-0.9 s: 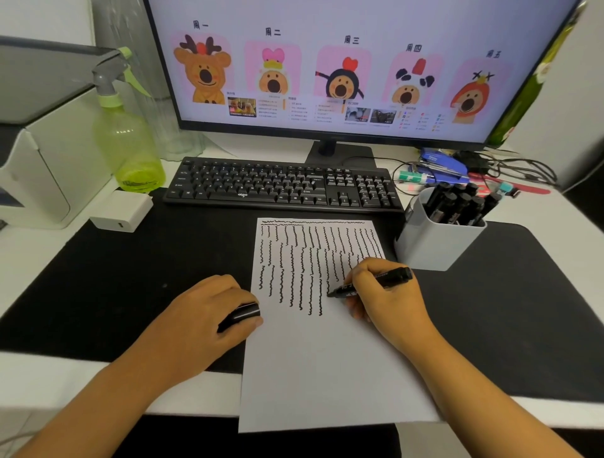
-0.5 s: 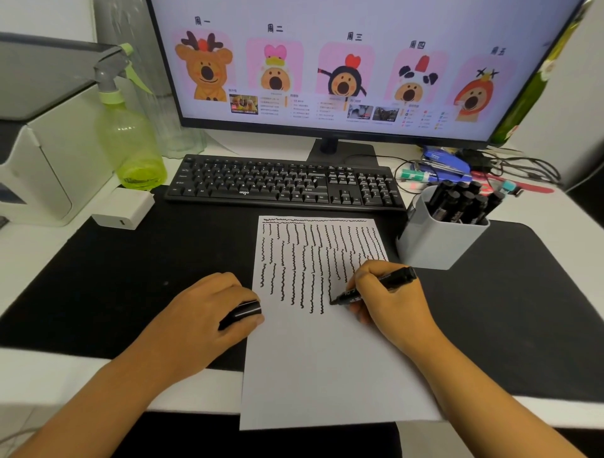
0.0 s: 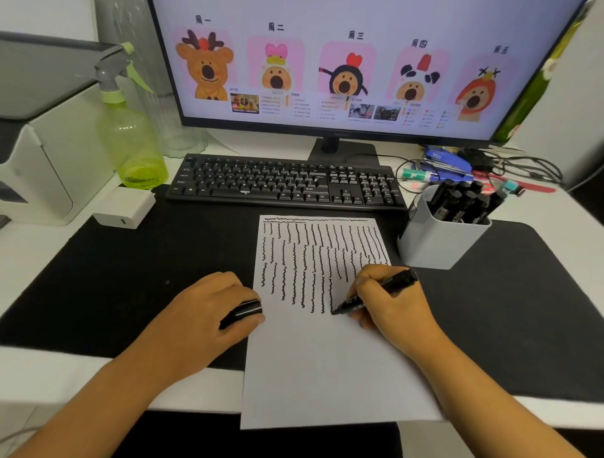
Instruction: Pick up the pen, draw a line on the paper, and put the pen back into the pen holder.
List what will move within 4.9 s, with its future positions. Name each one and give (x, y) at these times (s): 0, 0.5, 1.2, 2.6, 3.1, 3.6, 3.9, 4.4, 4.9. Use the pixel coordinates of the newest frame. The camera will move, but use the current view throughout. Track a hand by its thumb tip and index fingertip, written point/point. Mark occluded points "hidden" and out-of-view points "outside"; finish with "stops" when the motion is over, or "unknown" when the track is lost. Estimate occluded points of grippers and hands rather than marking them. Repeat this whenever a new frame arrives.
black marker pen: (377, 291) (411, 282) (376, 312) outside (521, 186) hidden hidden hidden hidden
black marker cap: (243, 312) (250, 309) (305, 317) (548, 181) (496, 208) hidden hidden hidden hidden
left hand: (263, 322)/(264, 303) (270, 312)/(269, 294) (326, 332)/(318, 312) (246, 312)/(251, 288) (247, 309)/(253, 286) (246, 309)/(253, 289) (244, 309)/(252, 289) (246, 308)/(253, 285) (247, 301)/(254, 277)
right hand: (359, 285)/(351, 301) (395, 267)/(376, 283) (355, 291)/(336, 311) outside/(580, 157) (506, 161)/(521, 192) (505, 159)/(514, 149) (484, 173)/(484, 151) (478, 180)/(489, 181) (498, 174)/(539, 142)

